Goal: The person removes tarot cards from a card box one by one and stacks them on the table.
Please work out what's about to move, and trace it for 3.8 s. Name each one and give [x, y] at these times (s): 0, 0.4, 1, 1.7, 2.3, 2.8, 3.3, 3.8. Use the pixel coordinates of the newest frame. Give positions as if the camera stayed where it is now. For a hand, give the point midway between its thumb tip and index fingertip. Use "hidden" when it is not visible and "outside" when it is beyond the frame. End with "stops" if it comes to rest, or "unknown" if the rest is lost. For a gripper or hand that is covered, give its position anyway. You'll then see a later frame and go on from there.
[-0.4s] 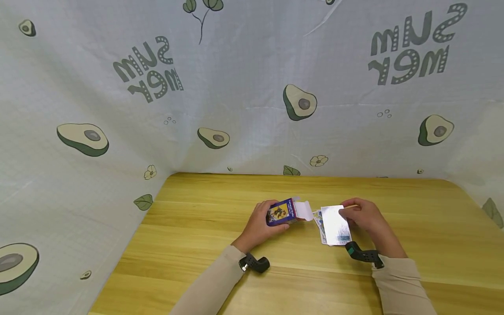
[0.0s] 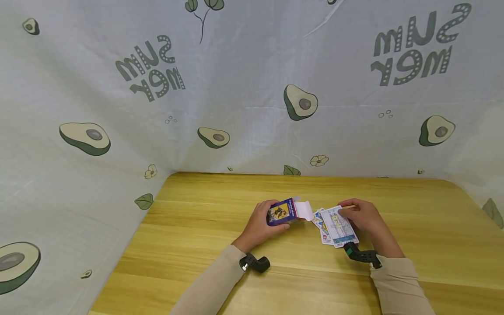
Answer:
pale tarot card with blue band: [339, 226] [341, 226] [336, 224] [332, 224] [330, 225] stops
right hand: [351, 210] [350, 208] [344, 208] [340, 210] [338, 212] stops

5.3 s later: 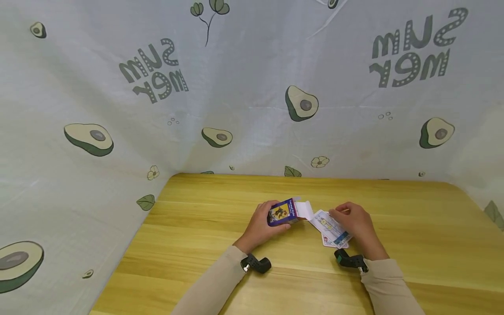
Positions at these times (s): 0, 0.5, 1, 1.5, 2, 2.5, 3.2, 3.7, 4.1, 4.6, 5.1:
pale tarot card with blue band: [331, 227] [329, 226] [330, 228] [329, 229] [328, 228] [328, 228] [323, 224] [321, 224] [323, 224] [325, 229] [327, 233]
small stack of tarot cards: [328, 238] [328, 238] [328, 238] [327, 238] [336, 220] [336, 219] [332, 216] [328, 214] hidden hidden hidden
right hand: [345, 214] [351, 227] [349, 236] [348, 241] [349, 243] [349, 244] [339, 221] [333, 218] stops

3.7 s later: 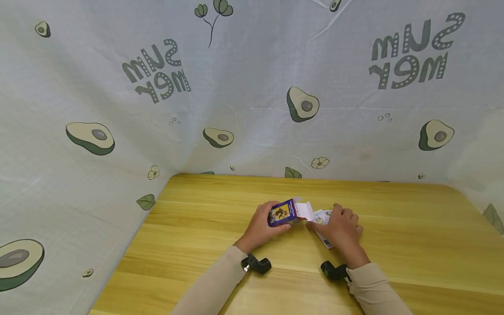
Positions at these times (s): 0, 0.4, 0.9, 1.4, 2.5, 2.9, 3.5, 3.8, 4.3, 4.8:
pale tarot card with blue band: [323, 222] [326, 222] [328, 226] [330, 231] [330, 233] [328, 232] [331, 238] stops
right hand: [333, 219] [333, 217] [331, 216] [332, 218] [343, 229] [343, 230] [340, 220] [331, 206] [317, 205] [311, 213]

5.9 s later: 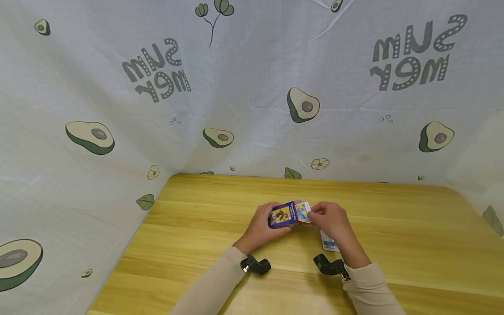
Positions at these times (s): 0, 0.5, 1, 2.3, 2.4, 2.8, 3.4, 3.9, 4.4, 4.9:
colorful illustrated tarot card: [303, 213] [310, 211] [316, 209] [342, 212] [342, 214] [341, 219] [337, 227] [335, 229] stops
right hand: [320, 215] [333, 211] [347, 207] [367, 203] [367, 203] [362, 206] [354, 213] [351, 214] stops

